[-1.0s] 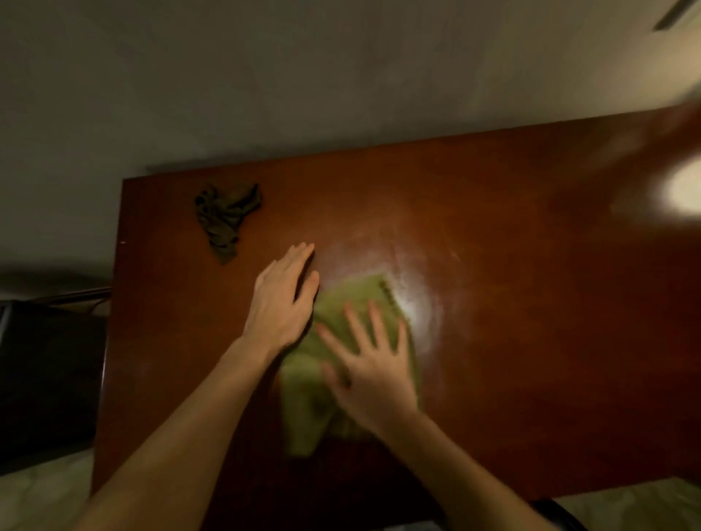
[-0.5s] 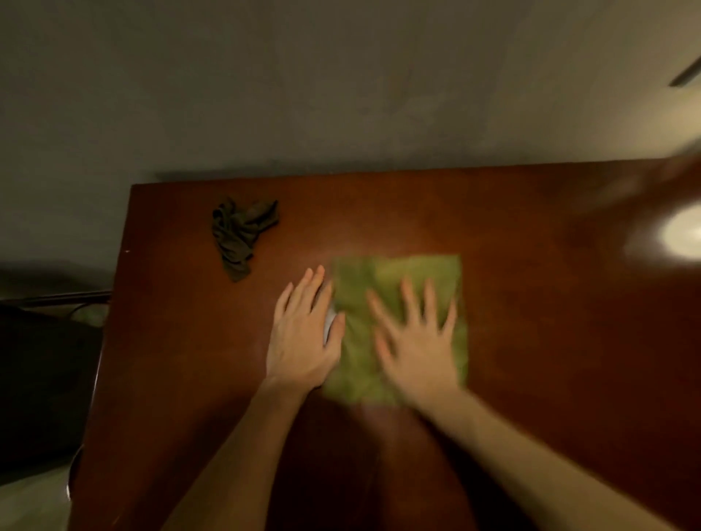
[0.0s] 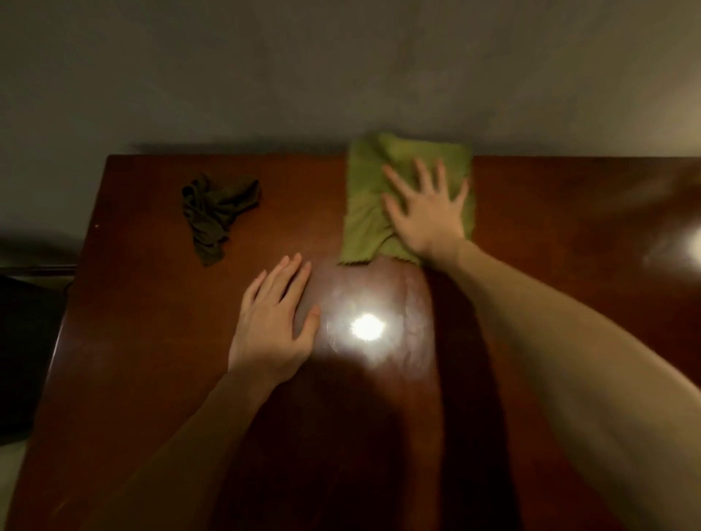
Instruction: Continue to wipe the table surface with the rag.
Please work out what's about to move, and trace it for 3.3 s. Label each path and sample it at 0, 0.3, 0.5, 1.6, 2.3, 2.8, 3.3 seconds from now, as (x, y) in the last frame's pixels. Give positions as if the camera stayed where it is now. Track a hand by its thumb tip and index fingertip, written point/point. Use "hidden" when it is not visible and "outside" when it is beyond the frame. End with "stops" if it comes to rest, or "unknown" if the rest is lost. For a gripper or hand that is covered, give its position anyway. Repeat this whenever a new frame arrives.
green cleaning rag: (407, 200) (606, 308) (556, 423) outside (146, 331) (345, 367) (314, 315)
left hand: (313, 305)/(304, 261) (315, 305)/(304, 263) (319, 306)/(306, 264) (262, 354)/(266, 318) (208, 303)/(221, 289) (301, 357)/(310, 318) (303, 286)/(297, 259)
right hand: (387, 199)/(392, 171) (588, 300)/(606, 278) (535, 417)/(554, 380) outside/(159, 482) unknown

